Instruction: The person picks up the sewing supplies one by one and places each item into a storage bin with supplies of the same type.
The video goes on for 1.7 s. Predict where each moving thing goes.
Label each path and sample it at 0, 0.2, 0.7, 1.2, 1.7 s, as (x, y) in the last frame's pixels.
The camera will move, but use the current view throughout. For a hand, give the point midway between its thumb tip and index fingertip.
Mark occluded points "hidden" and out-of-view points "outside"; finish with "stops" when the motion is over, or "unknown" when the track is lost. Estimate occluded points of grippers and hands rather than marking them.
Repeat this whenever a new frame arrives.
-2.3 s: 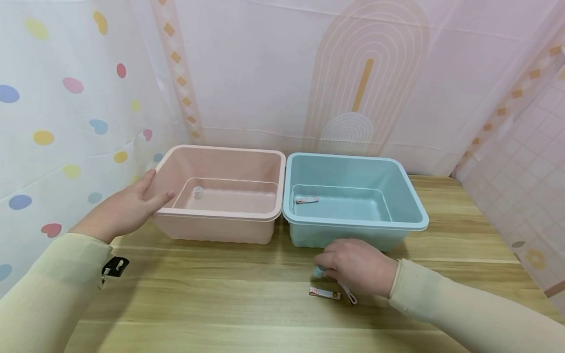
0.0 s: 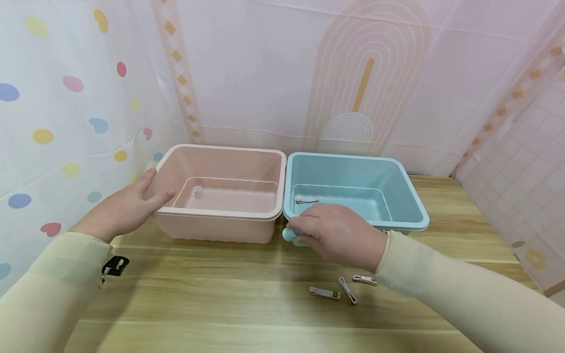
teal thread spool: (290, 233) (288, 228) (279, 219) (267, 208) (256, 196)
right hand: (282, 236) (281, 232) (273, 221) (260, 211) (250, 203)

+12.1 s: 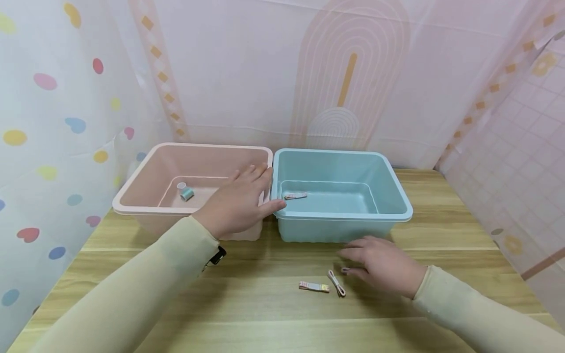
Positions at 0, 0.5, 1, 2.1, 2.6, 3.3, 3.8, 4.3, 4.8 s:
folded white elastic band bundle: (350, 272) (352, 272) (351, 272) (350, 272) (350, 272) (349, 268) (349, 259) (347, 254) (344, 250)
right hand: (328, 262) (337, 269) (337, 272) (337, 272) (338, 272) (337, 269) (336, 261) (335, 257) (333, 251)

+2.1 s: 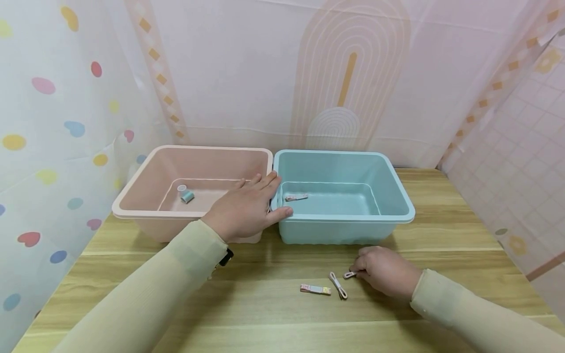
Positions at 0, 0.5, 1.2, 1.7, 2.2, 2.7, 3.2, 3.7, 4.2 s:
folded white elastic band bundle: (352, 274) (352, 274) (351, 270) (350, 261) (348, 257) (346, 252) (345, 246) (345, 237) (345, 227)
right hand: (339, 274) (340, 274) (339, 271) (337, 263) (336, 259) (335, 254) (333, 248) (333, 240) (334, 231)

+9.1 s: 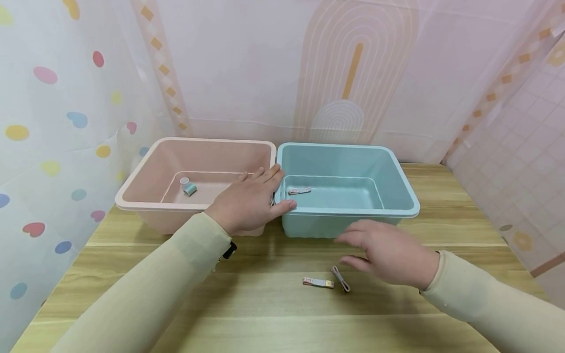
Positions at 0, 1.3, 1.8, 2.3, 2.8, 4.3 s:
right hand: (325, 252) (327, 281) (323, 276) stops

